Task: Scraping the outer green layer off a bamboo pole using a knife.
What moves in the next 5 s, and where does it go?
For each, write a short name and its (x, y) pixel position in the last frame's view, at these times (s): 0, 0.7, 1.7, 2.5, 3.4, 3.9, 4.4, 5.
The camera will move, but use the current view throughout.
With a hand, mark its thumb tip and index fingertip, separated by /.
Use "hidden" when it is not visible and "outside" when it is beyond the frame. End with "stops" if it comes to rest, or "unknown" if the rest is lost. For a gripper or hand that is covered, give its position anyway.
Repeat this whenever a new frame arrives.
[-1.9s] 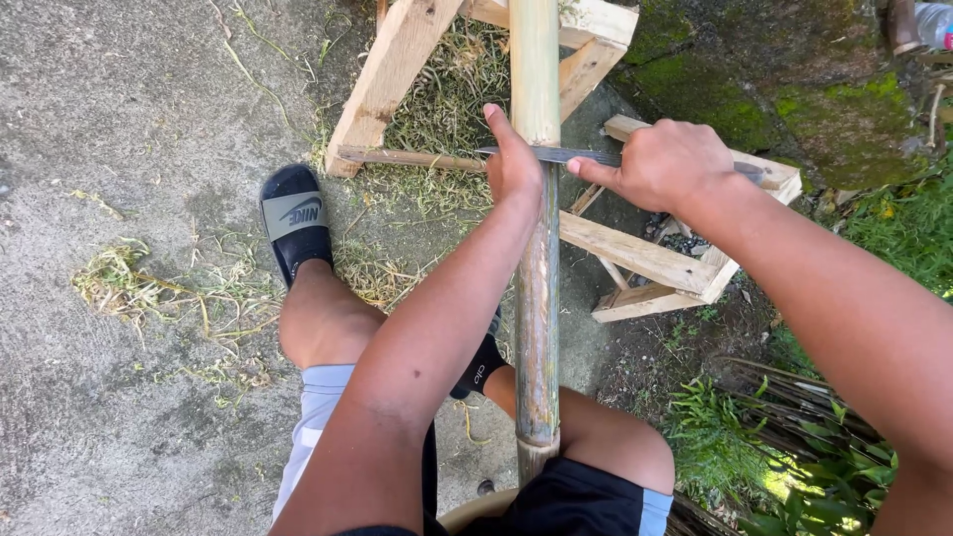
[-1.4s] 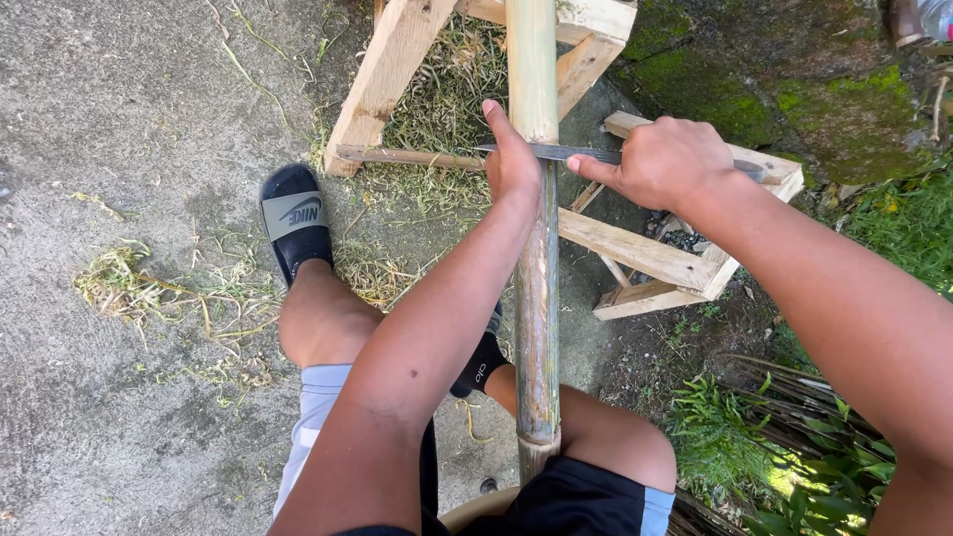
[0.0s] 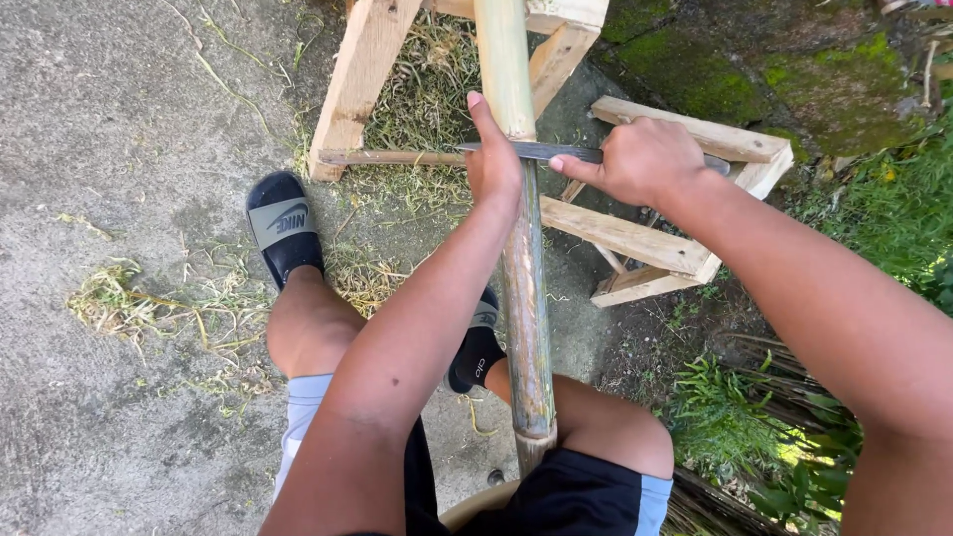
long steel knife: (590, 155) (591, 157) (588, 151) (555, 177) (546, 137) (579, 164) (580, 155) (584, 157)
left hand: (472, 93)/(507, 145) (472, 95)/(502, 130) (477, 94)/(497, 141) (470, 85)/(503, 133) (483, 91)/(514, 104) (482, 119)/(510, 137) (477, 109)/(513, 148) (476, 109)/(516, 150)
right hand: (553, 170)/(634, 191) (557, 172)/(627, 190) (557, 167)/(620, 174) (533, 184)/(580, 211) (554, 155)/(550, 213) (548, 179)/(613, 190) (546, 175)/(622, 178) (549, 175)/(626, 183)

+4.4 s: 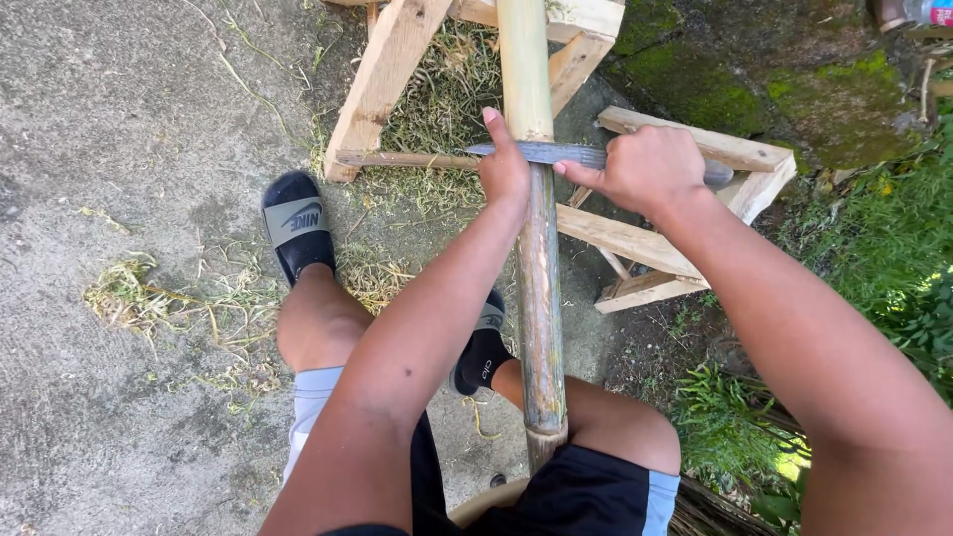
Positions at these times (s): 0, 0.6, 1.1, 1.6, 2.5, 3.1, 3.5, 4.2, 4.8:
long steel knife: (593, 158) (597, 160) (598, 159) (585, 165) (578, 152) (564, 165) (565, 154) (560, 159) (548, 162)
left hand: (491, 112)/(524, 150) (490, 111)/(527, 153) (485, 113)/(518, 156) (489, 96)/(521, 143) (475, 110)/(519, 149) (464, 108)/(501, 157) (458, 110)/(499, 153) (458, 109)/(503, 151) (458, 91)/(504, 125)
right hand: (559, 176)/(633, 180) (562, 177)/(636, 186) (560, 176)/(636, 185) (553, 178)/(619, 206) (542, 171)/(616, 178) (531, 180)/(597, 185) (530, 170)/(601, 170) (528, 174)/(594, 178) (524, 166)/(574, 192)

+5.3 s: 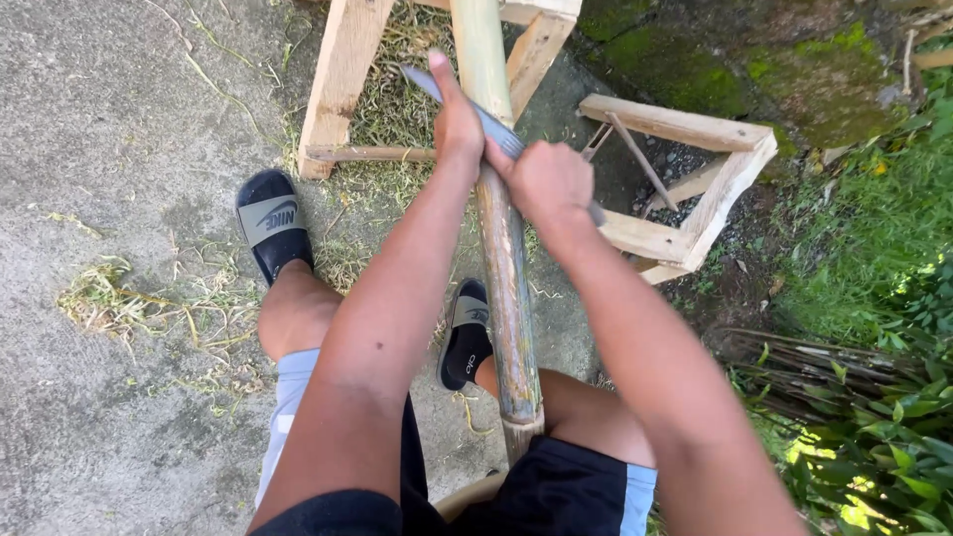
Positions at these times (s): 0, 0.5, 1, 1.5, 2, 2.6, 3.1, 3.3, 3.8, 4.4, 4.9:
long steel knife: (505, 140) (519, 139) (515, 148) (494, 104) (516, 95) (507, 137) (511, 138) (517, 133) (592, 78) (669, 210) (542, 169)
bamboo pole: (502, 231) (503, 228) (501, 230) (502, 230) (499, 228) (501, 229) (501, 230) (501, 226) (505, 224) (530, 194) (502, 214)
left hand: (434, 58)/(469, 103) (439, 78)/(479, 123) (442, 89)/(479, 125) (435, 82)/(492, 112) (475, 118)/(474, 142) (452, 125)/(471, 129) (454, 118)/(475, 135) (454, 115)/(475, 133) (519, 127)/(460, 93) (567, 279)/(557, 258) (541, 280)/(508, 195)
right hand: (482, 143)/(533, 174) (490, 147)/(548, 159) (489, 155)/(548, 169) (486, 112)/(525, 154) (499, 99)/(538, 138) (489, 145)/(535, 166) (492, 147)/(541, 167) (491, 144)/(546, 157) (598, 94)/(575, 160) (631, 199)/(632, 234) (539, 186)/(550, 209)

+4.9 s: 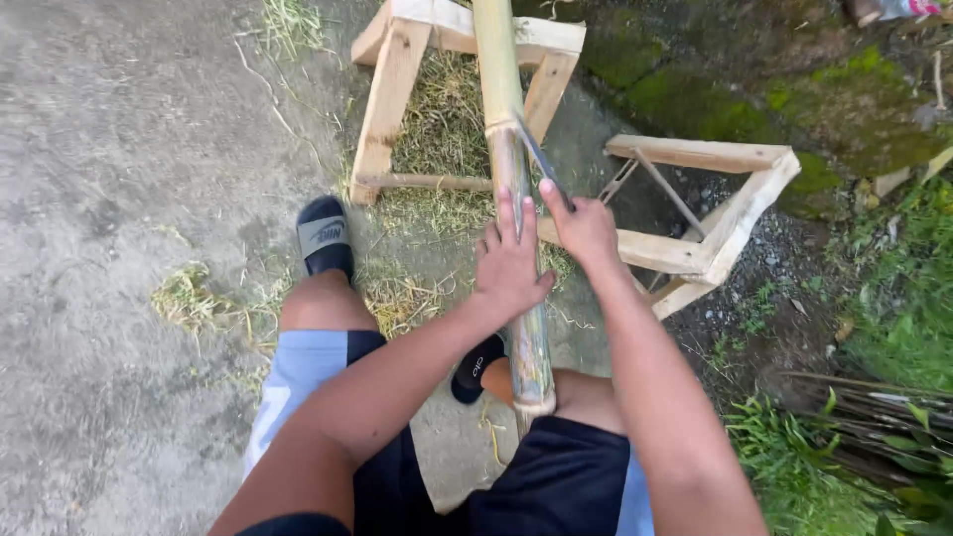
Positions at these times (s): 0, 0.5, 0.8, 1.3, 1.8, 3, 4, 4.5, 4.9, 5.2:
long steel knife: (552, 180) (539, 152) (543, 156) (543, 140) (556, 158) (560, 156) (560, 158) (559, 160) (563, 157) (565, 154)
bamboo pole: (517, 216) (516, 209) (520, 214) (520, 214) (536, 223) stops
left hand: (553, 276)/(521, 198) (553, 287)/(529, 211) (553, 288)/(532, 211) (555, 287)/(531, 212) (539, 201)/(545, 214) (470, 130)/(523, 136) (468, 121)/(514, 150) (471, 110)/(515, 151) stops
right hand: (548, 191)/(563, 218) (522, 164)/(567, 175) (526, 166)/(565, 180) (563, 143)/(574, 191) (525, 171)/(590, 170) (529, 176)/(592, 173) (530, 170)/(592, 178) (532, 167)/(598, 184) (535, 167)/(598, 179) (534, 162)/(596, 175)

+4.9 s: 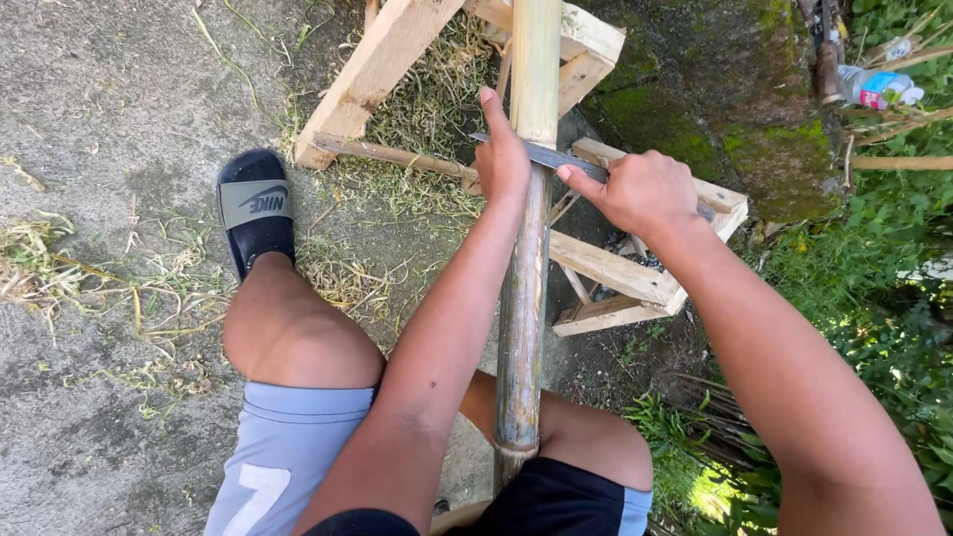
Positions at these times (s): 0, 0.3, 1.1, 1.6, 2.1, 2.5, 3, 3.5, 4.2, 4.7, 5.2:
right hand: (560, 178)/(618, 202) (561, 173)/(618, 197) (558, 168)/(633, 184) (560, 182)/(616, 201) (563, 170)/(633, 189) (565, 166)/(638, 193) (563, 166)/(634, 192) (563, 168)/(636, 195) (560, 162)/(637, 185) (550, 174)/(608, 201) (552, 179)/(618, 204)

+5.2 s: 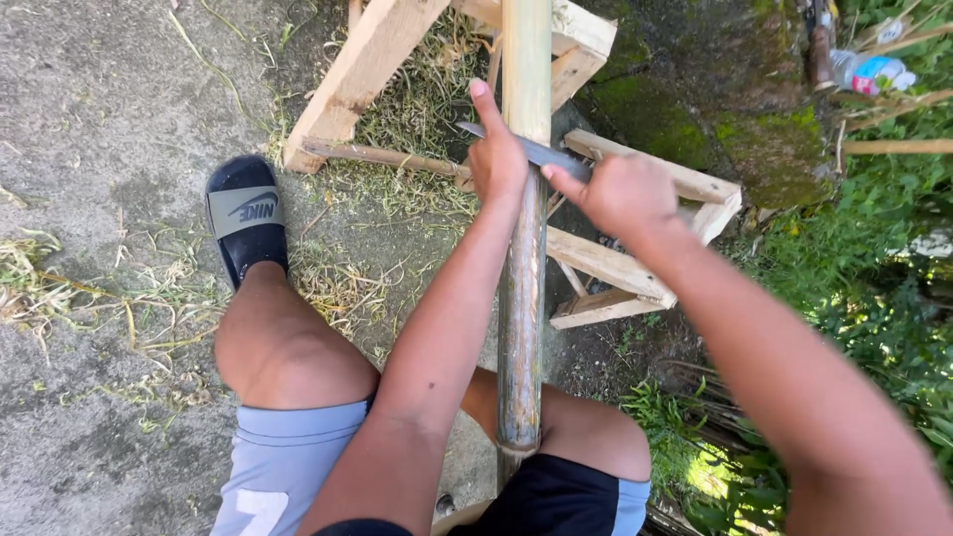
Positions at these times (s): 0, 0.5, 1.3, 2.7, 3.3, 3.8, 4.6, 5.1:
long steel knife: (573, 168) (618, 249) (654, 259) (681, 244) (655, 236) (643, 231) stops
bamboo pole: (527, 238) (516, 227) (527, 214) (504, 214) (509, 236) (515, 244) (508, 223) (507, 218)
left hand: (473, 85)/(517, 145) (523, 111)/(478, 73) (501, 341)/(475, 342) (513, 258)/(453, 240) (505, 260)/(454, 214) (515, 264)/(465, 215) (512, 256)/(459, 202) (509, 251)/(456, 201)
right hand: (542, 178)/(610, 202) (659, 228)/(609, 268) (649, 231)/(644, 266) (637, 248)/(632, 282) (616, 249)/(609, 270) (603, 244)/(596, 272) stops

